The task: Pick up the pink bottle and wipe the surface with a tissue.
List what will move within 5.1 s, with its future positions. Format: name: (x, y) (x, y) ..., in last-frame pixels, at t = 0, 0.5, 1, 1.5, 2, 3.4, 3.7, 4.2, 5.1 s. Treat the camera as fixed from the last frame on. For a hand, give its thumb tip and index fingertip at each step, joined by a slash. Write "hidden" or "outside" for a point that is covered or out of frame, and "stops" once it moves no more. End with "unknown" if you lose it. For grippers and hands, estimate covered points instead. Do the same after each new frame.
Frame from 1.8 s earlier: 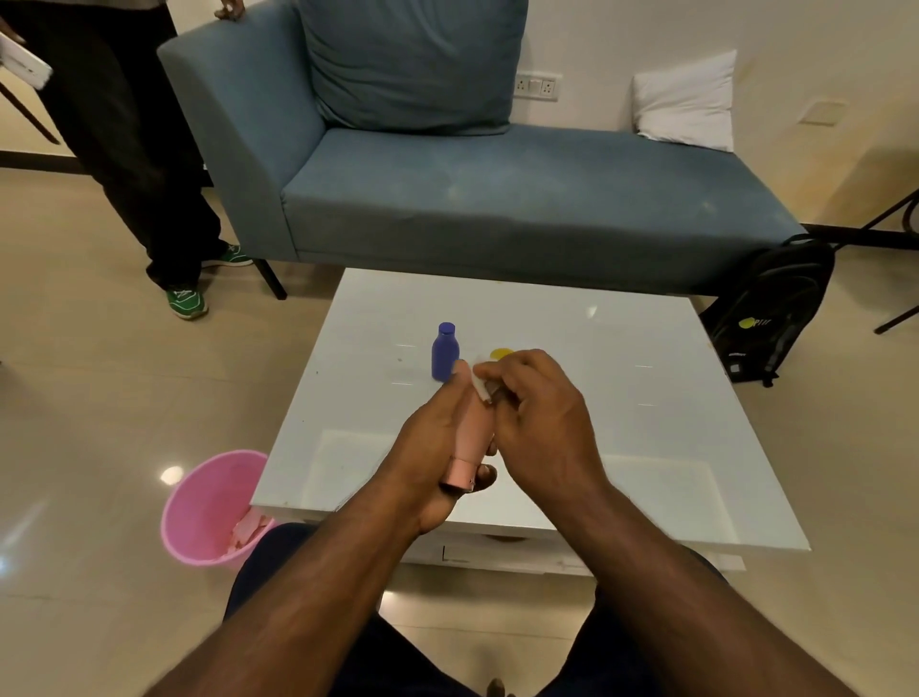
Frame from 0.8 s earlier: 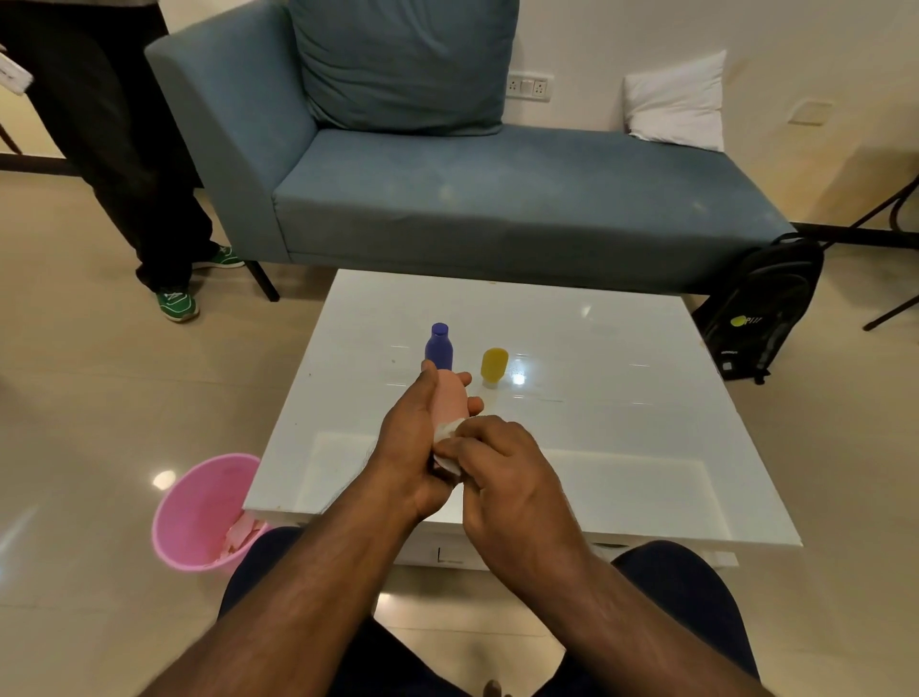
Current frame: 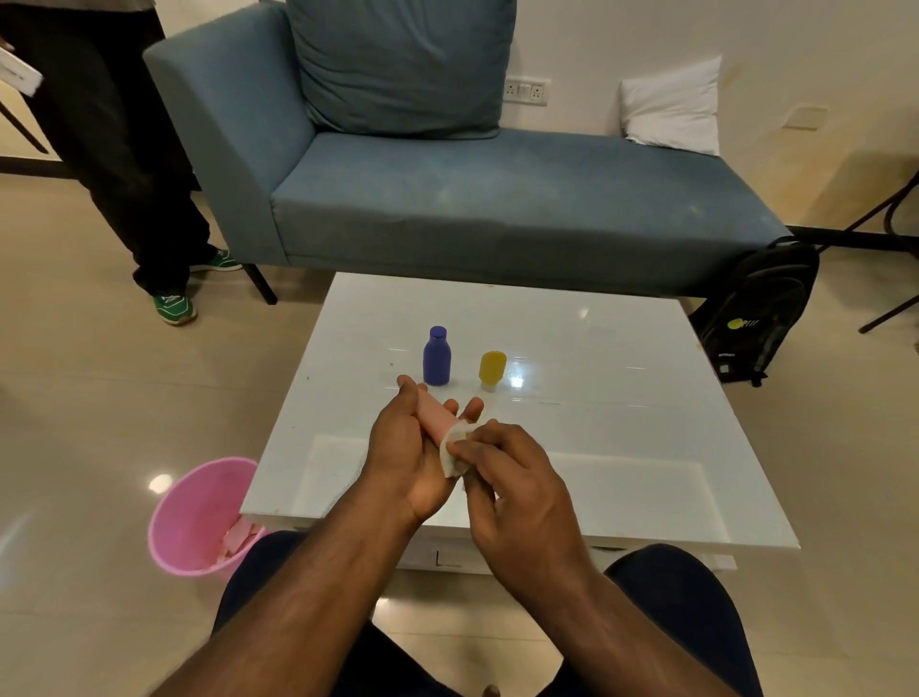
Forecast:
pink bottle: (438, 424) (443, 431) (439, 427) (460, 427) (466, 437) (442, 417) (458, 429) (455, 418) (471, 417)
white tissue: (455, 448) (460, 438) (463, 435) (483, 410) (499, 413) hidden (467, 403) (456, 417) (489, 386)
left hand: (413, 379)/(453, 394) (420, 392)/(452, 403) (415, 392)/(461, 403) (453, 390)/(463, 395) (442, 385)/(459, 416) (418, 381)/(467, 406) (417, 379)/(461, 395) (429, 382)/(457, 393) (460, 390)/(474, 383)
right hand: (463, 473)/(456, 441) (469, 457)/(458, 434) (474, 453)/(463, 436) (501, 407)/(486, 397) (508, 395)/(486, 388) (449, 463)/(433, 437) (463, 412)/(458, 396) (474, 444)/(454, 430) (500, 387)/(489, 377)

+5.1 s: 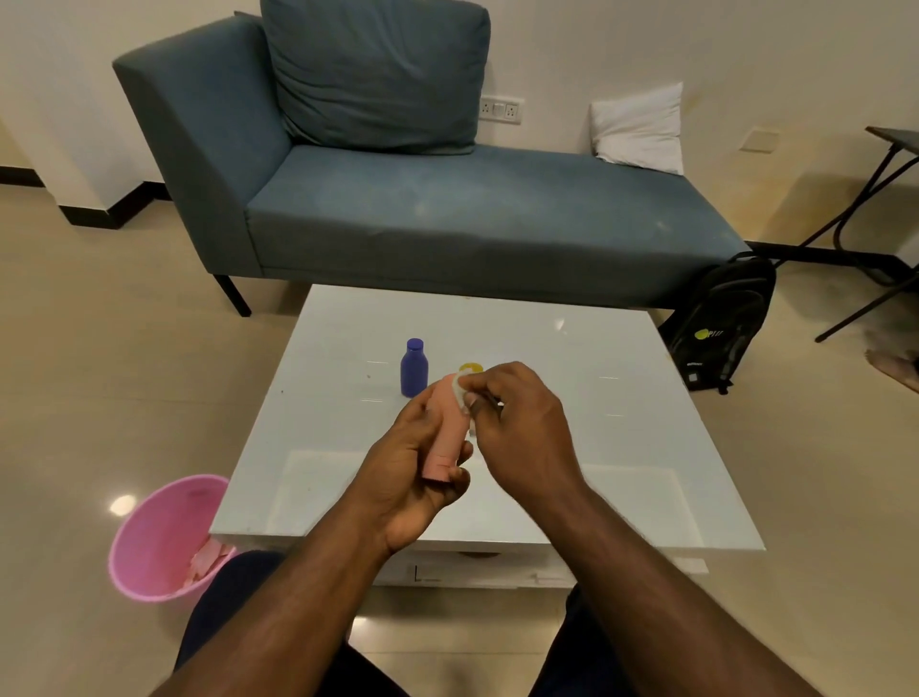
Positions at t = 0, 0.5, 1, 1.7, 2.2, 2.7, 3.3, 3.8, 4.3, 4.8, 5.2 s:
pink bottle: (447, 428) (451, 416) (448, 413) (453, 426) (435, 418) (447, 416) (454, 417) (436, 420) (441, 425) (422, 437) (417, 421)
white tissue: (464, 397) (462, 404) (477, 416) (468, 410) (450, 414) (463, 407) (473, 407) (457, 436) (495, 438) (451, 458) (440, 449)
left hand: (435, 401)/(450, 394) (436, 398)/(455, 392) (429, 395)/(455, 397) (427, 410)/(465, 419) (429, 401)/(459, 408) (430, 402)/(458, 408) (432, 403)/(462, 410) (437, 404)/(443, 394) (427, 409)/(443, 411) (438, 392)/(447, 395) (404, 379)/(445, 388)
right hand: (474, 398)/(463, 388) (474, 416)/(461, 402) (494, 418)/(480, 404) (478, 422)/(469, 407) (468, 432)/(455, 408) (480, 422)/(465, 401) (496, 422)/(477, 402) (465, 443)/(447, 423) (512, 422)/(490, 408) (459, 446)/(444, 427) (452, 451)/(438, 431)

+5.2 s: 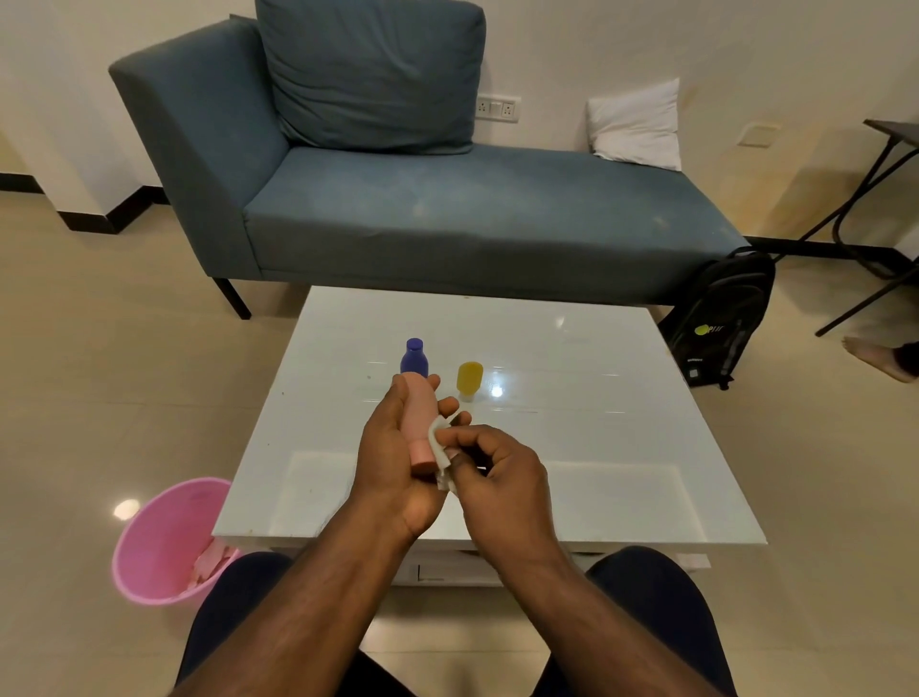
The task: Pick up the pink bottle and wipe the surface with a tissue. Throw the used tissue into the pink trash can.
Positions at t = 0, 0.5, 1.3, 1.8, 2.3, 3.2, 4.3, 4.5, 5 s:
pink bottle: (418, 421) (433, 416) (451, 436) (462, 448) (480, 437) (528, 393) (522, 383) stops
white tissue: (441, 448) (472, 435) (452, 426) (535, 449) (517, 459) hidden hidden hidden (545, 410)
left hand: (404, 379)/(444, 388) (416, 384)/(439, 385) (475, 444)/(477, 428) (469, 471)/(464, 435) (483, 454)/(474, 426) (508, 407)/(498, 386) (528, 395)/(513, 363) (526, 393)/(507, 366) (529, 392)/(528, 400)
right hand: (452, 450)/(438, 431) (485, 422)/(471, 407) (461, 424)/(446, 402) (552, 437)/(528, 419) (497, 418)/(494, 415) (537, 380)/(535, 370) (533, 370)/(530, 360) (534, 369)/(534, 355) (547, 392)/(543, 376)

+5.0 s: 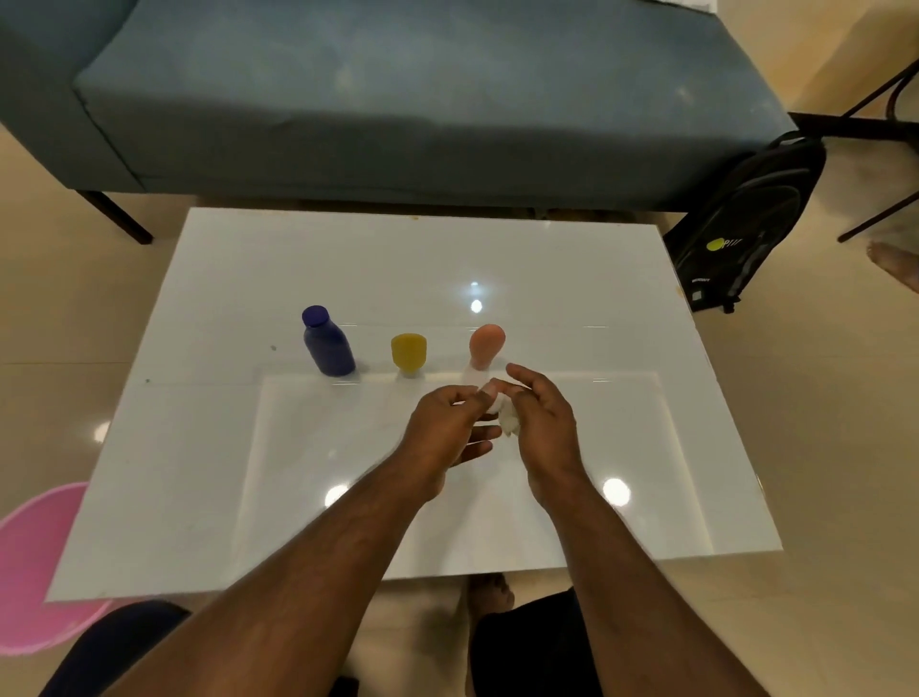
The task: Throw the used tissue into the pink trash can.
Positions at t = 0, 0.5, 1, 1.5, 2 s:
white tissue: (508, 417) (368, 472) (58, 558) outside outside
left hand: (486, 390)/(485, 395) (329, 460)/(343, 451) (7, 567)/(24, 549) outside outside
right hand: (511, 390)/(507, 365) (375, 460)/(375, 427) (64, 540)/(67, 507) outside (8, 553)/(2, 530)

